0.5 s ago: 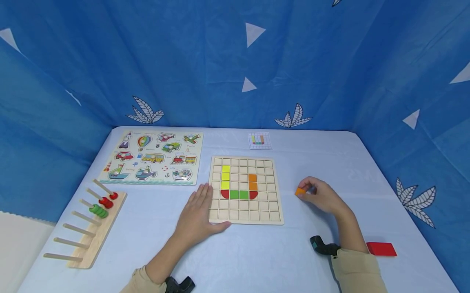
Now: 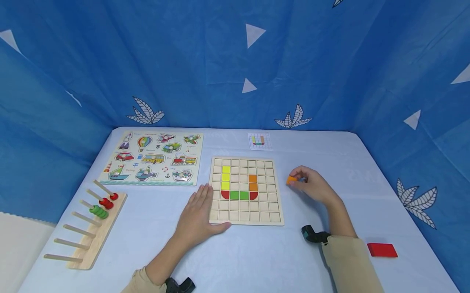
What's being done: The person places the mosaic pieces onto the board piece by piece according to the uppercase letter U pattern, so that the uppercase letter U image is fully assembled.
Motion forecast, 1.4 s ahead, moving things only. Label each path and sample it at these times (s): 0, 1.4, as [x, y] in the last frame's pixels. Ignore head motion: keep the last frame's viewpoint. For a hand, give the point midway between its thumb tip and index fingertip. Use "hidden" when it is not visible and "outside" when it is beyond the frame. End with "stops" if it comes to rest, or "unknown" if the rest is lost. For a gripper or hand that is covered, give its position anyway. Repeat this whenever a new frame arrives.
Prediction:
orange square mosaic piece: [291, 180] [254, 168]
right hand: [290, 181] [251, 168]

